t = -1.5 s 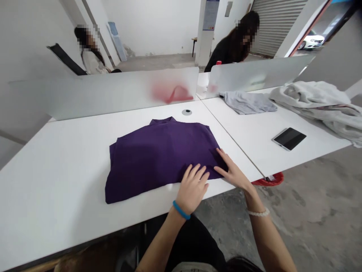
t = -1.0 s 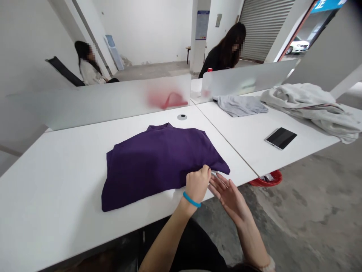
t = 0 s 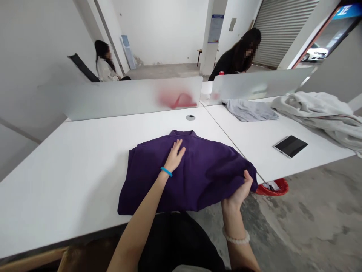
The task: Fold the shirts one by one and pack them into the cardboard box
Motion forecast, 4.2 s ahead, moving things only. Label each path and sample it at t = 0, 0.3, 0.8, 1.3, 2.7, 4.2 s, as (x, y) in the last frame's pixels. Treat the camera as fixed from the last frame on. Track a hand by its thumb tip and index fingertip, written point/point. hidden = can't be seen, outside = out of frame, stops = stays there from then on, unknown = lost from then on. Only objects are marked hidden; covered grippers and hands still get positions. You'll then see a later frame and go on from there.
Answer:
purple shirt: (182, 172) (172, 171) (155, 171) (156, 176) (161, 191) outside
left hand: (179, 146)/(180, 140) (122, 161)/(129, 153) (133, 165)/(129, 157) (146, 154)/(140, 141) (150, 160)/(139, 152) unknown
right hand: (245, 171)/(239, 162) (215, 153)/(220, 140) (121, 232)/(120, 193) (164, 209)/(159, 191) (200, 222)/(197, 213) outside

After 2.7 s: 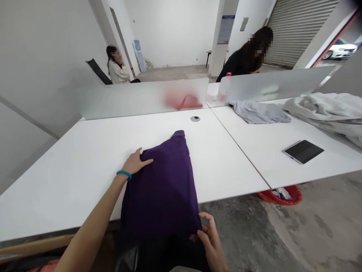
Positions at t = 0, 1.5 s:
purple shirt: (162, 189) outside
left hand: (153, 158)/(144, 149) outside
right hand: (198, 222)/(196, 214) outside/(8, 260)

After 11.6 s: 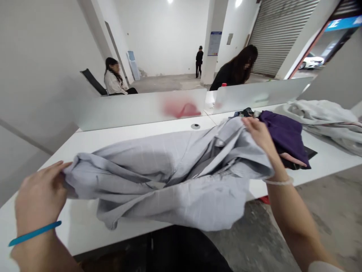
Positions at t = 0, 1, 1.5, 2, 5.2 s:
light grey button-up shirt: (173, 178) (176, 196) (160, 174) (162, 190) (179, 188)
left hand: (58, 180)/(69, 166) (174, 184)/(175, 181) unknown
right hand: (243, 119)/(237, 126) (263, 166)/(259, 167) (238, 124)/(238, 125) (194, 142)/(192, 132) (177, 171)/(177, 159)

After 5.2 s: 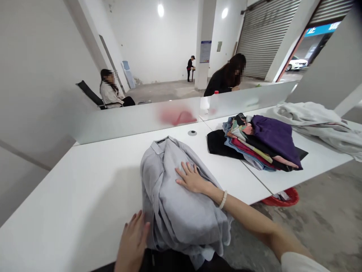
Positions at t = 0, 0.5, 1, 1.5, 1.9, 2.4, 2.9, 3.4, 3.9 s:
light grey button-up shirt: (180, 198) (172, 197) (164, 187) (164, 185) (169, 187) (170, 184) (161, 191) stops
left hand: (143, 229)/(145, 219) (141, 191)/(139, 184) (108, 238)/(118, 222) unknown
right hand: (177, 181)/(176, 168) (162, 162)/(163, 154) (212, 180)/(215, 184) (217, 185)/(216, 187) (231, 191)/(225, 186) (246, 187)/(239, 172) (270, 110)/(268, 100) (210, 207)/(214, 210) (218, 214)/(212, 205)

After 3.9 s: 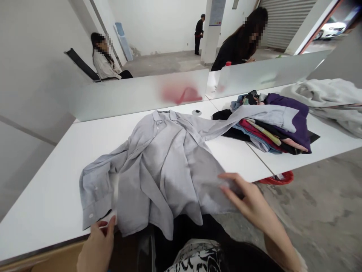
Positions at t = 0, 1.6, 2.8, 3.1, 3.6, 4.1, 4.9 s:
light grey button-up shirt: (164, 170) (165, 169) (171, 164) (168, 160) (167, 157) (166, 160) (163, 163)
right hand: (221, 191)/(215, 182) (157, 118)/(161, 117) (148, 124)/(151, 118) (149, 125)/(151, 119) (149, 126)/(152, 119) (151, 132)/(154, 124) (169, 130)/(166, 125)

